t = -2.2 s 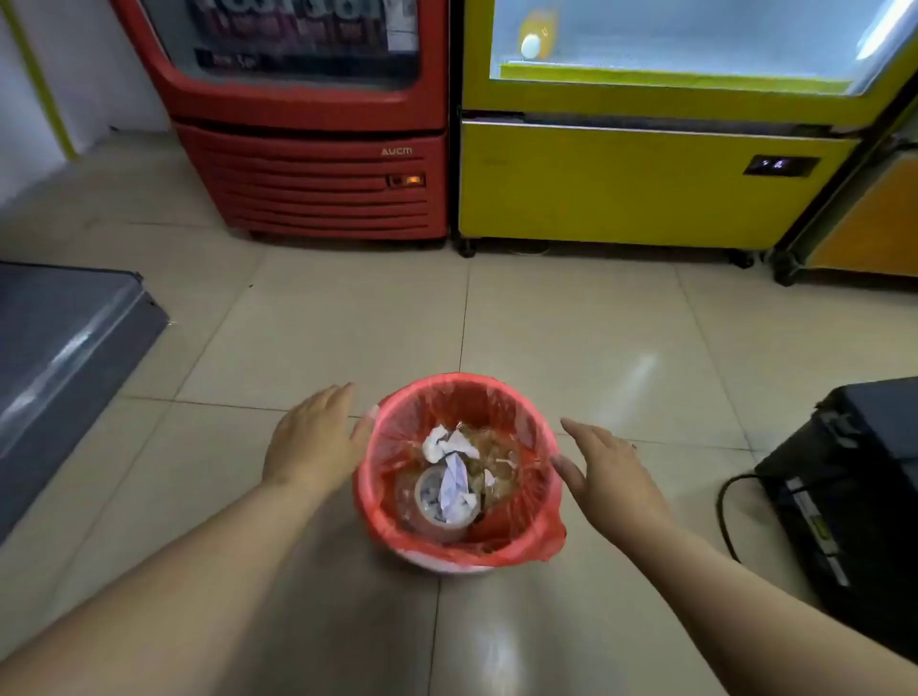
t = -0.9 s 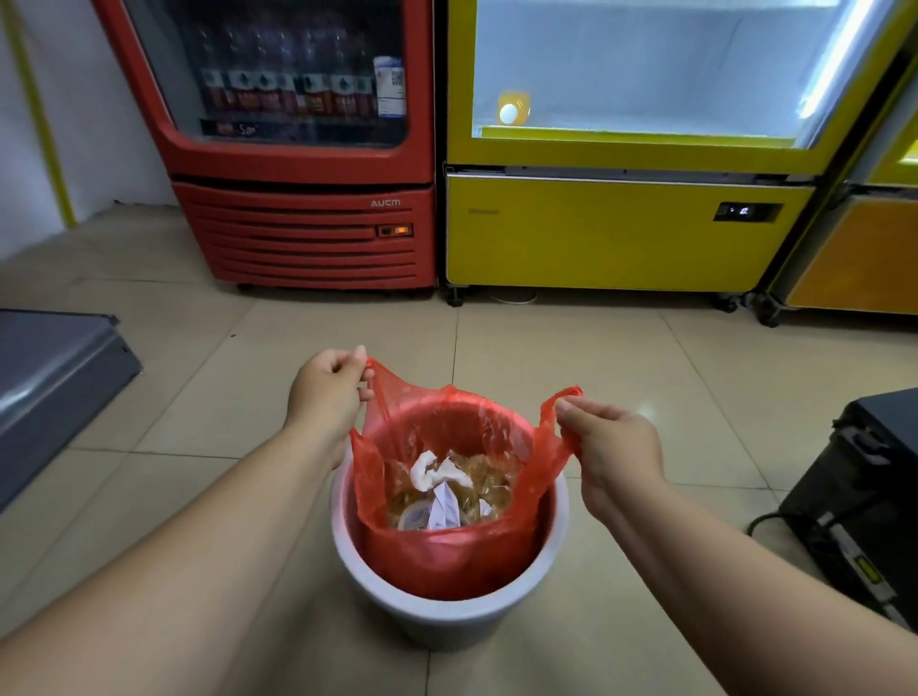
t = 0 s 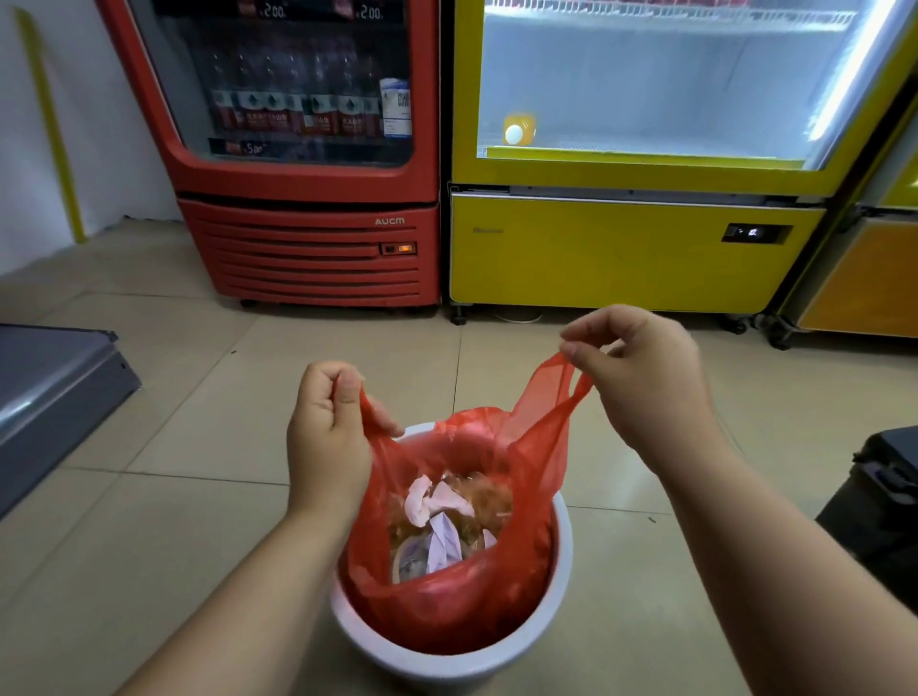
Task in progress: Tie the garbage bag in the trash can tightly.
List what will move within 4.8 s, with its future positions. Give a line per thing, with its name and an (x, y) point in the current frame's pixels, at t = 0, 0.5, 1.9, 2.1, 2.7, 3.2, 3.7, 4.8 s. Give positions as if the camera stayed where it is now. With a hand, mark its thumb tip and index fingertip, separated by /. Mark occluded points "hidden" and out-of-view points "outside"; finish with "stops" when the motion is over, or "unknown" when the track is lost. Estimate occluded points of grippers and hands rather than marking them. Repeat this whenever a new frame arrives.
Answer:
filled red garbage bag: (452, 528) (454, 535) (438, 566) (441, 563) (437, 563) (446, 557) (445, 553) (451, 546)
left hand: (343, 363)/(365, 384) (404, 393)/(436, 408) (427, 434)/(450, 437) (435, 447)/(440, 460) (420, 453)/(434, 479) (358, 479)/(347, 501) (329, 470)/(331, 499) (374, 428)/(372, 475)
right hand: (564, 338)/(558, 334) (547, 367)/(538, 369) (413, 469)/(416, 499) (449, 504)/(453, 500) (451, 467)/(450, 468) (558, 478)/(564, 502) (575, 472)/(575, 497) (568, 434)/(561, 455)

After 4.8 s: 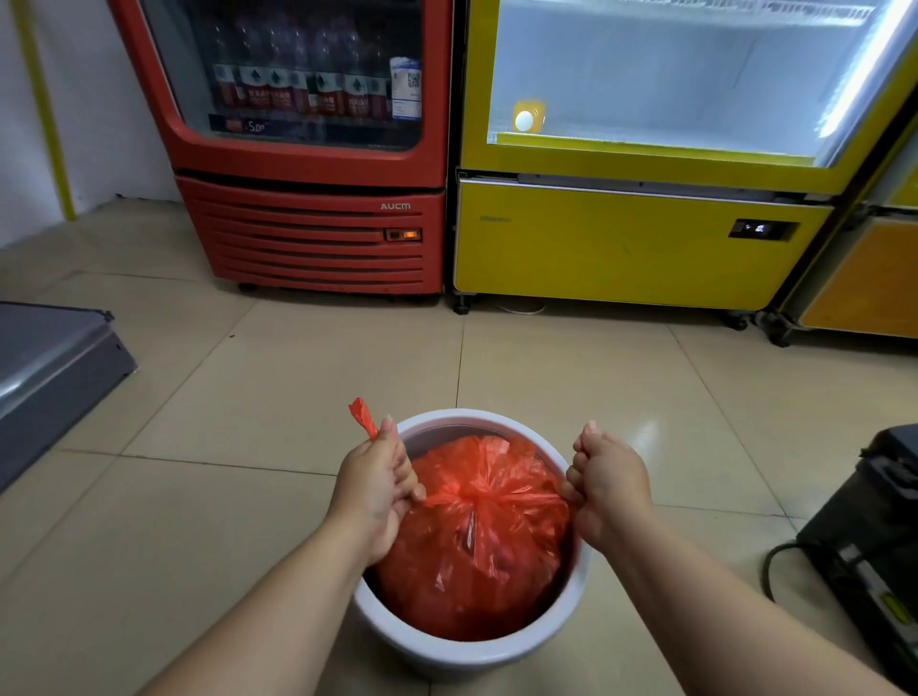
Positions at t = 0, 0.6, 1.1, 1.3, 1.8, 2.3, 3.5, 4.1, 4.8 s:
filled red garbage bag: (473, 534) (487, 557) (489, 560) (483, 552) (465, 560) (474, 560) (457, 552) (455, 563) (450, 550)
left hand: (391, 413)/(390, 461) (526, 508)/(539, 505) (503, 493)/(499, 510) (483, 485)/(502, 483) (471, 477)/(462, 471) (483, 490)/(466, 515) (428, 490)/(426, 490) (462, 481)/(462, 480) (356, 474)/(363, 467)
right hand: (587, 423)/(582, 444) (513, 395)/(511, 423) (500, 466)/(508, 466) (537, 414)/(541, 427) (458, 518)/(469, 522) (498, 494)/(499, 501) (520, 520)/(512, 524) (460, 527)/(472, 508) (473, 511)/(483, 503)

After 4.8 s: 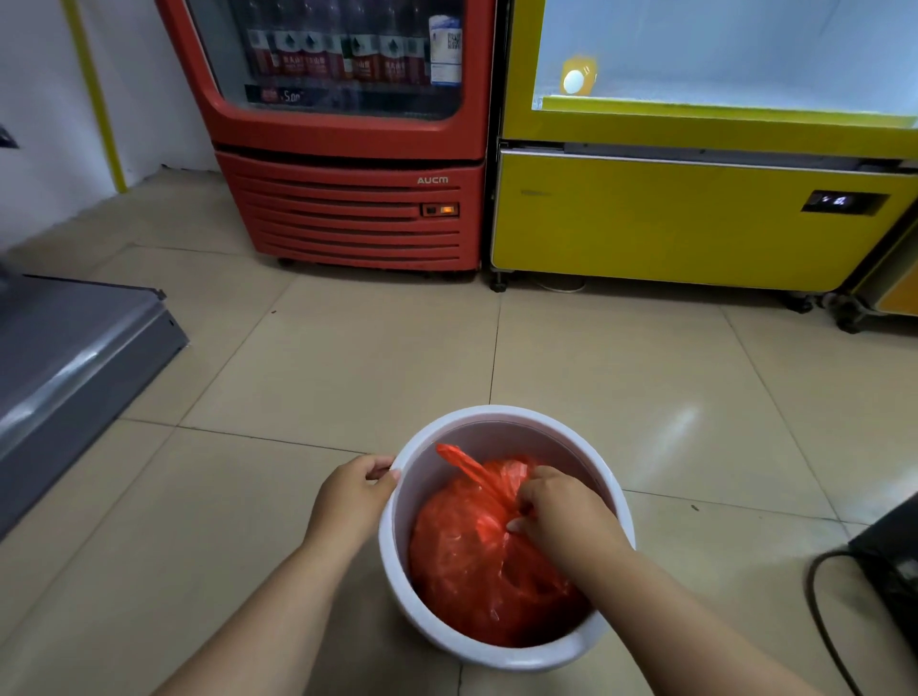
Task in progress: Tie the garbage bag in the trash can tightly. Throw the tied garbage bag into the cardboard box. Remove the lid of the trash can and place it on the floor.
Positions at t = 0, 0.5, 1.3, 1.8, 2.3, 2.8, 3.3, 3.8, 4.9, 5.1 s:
filled red garbage bag: (485, 550) (534, 462) hidden hidden hidden hidden hidden hidden hidden hidden
left hand: (395, 471)/(401, 462) (413, 350)/(411, 333) unknown
right hand: (509, 514)/(518, 504) (604, 384)/(608, 393) unknown

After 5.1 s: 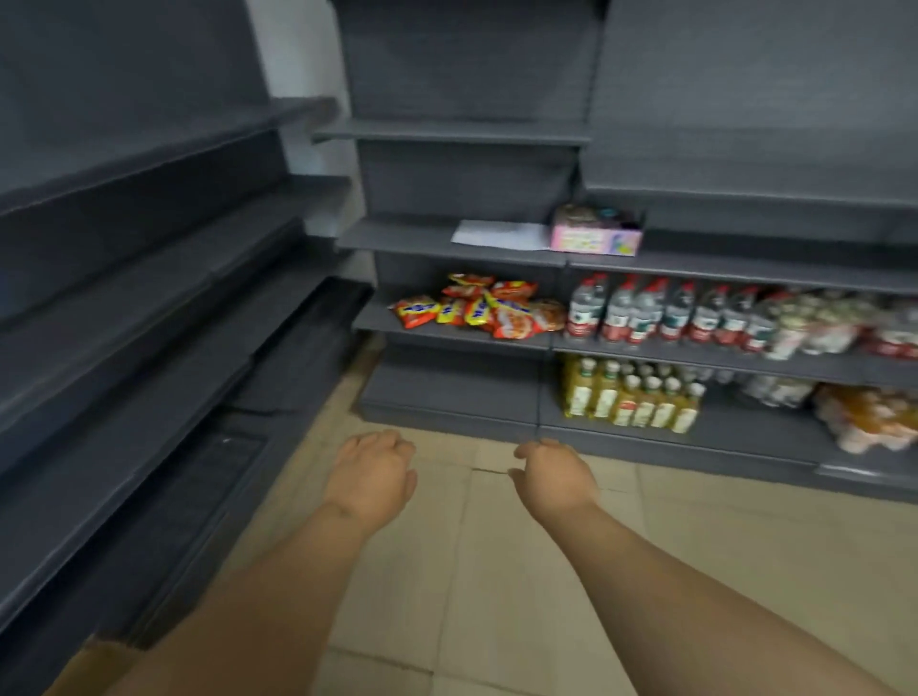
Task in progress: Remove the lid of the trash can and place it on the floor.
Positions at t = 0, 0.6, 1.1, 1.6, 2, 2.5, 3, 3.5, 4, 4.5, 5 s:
left hand: (417, 462)/(413, 442) outside outside outside outside outside outside outside outside outside outside
right hand: (513, 460)/(518, 447) outside outside outside outside outside outside outside outside outside outside

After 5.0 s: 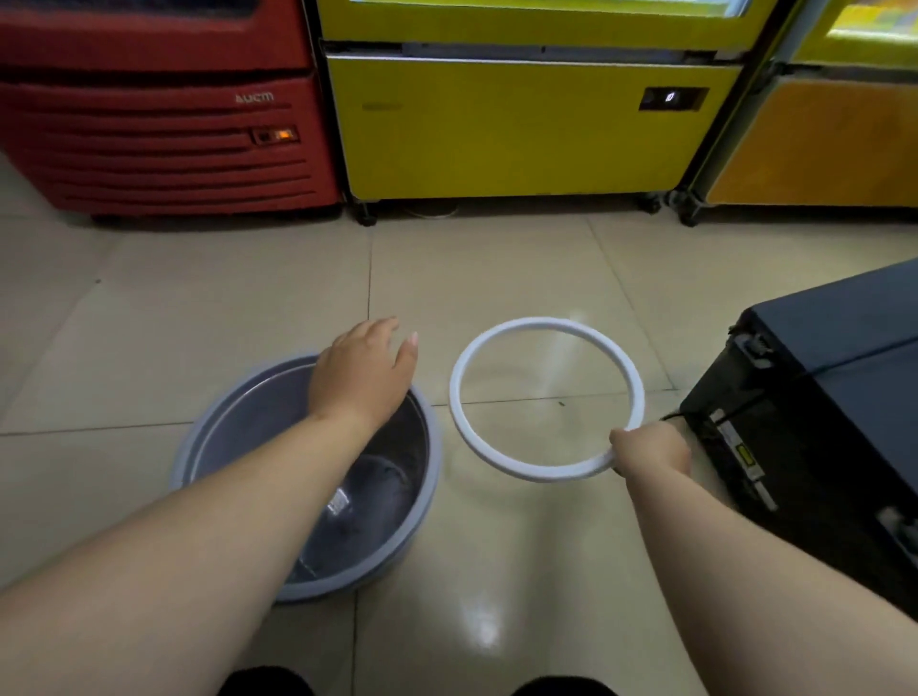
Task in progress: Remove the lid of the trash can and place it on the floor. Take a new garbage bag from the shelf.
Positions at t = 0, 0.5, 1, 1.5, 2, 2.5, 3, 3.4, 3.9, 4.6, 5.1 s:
white trash can ring lid: (546, 397) (531, 484) (523, 486) stops
left hand: (410, 336)/(391, 320) (402, 369)/(390, 348) (364, 362)/(355, 334) unknown
right hand: (620, 437)/(627, 447) (596, 525)/(598, 529) (550, 426)/(564, 406) outside unknown

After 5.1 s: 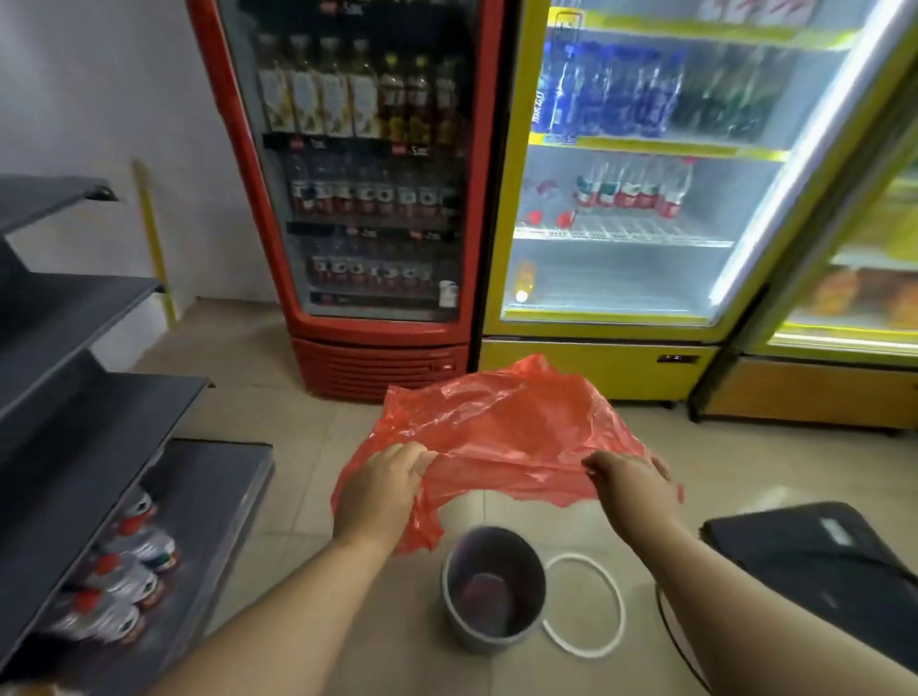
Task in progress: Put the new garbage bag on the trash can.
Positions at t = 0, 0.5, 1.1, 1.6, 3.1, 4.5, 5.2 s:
empty red plastic bag: (502, 438) (590, 505) (535, 572) (519, 580) (493, 587) (498, 571) (492, 576)
left hand: (430, 447)/(431, 463) (527, 494)/(532, 506) (470, 548)/(475, 569) (476, 542)/(474, 562) (454, 540)/(453, 543) (478, 547)/(477, 527) (457, 540)/(449, 550)
right hand: (591, 460)/(575, 453) (647, 492)/(643, 492) (535, 559)/(541, 547) (533, 570)/(563, 531) (500, 585)/(504, 552) (517, 533)/(514, 526) (534, 557)/(539, 546)

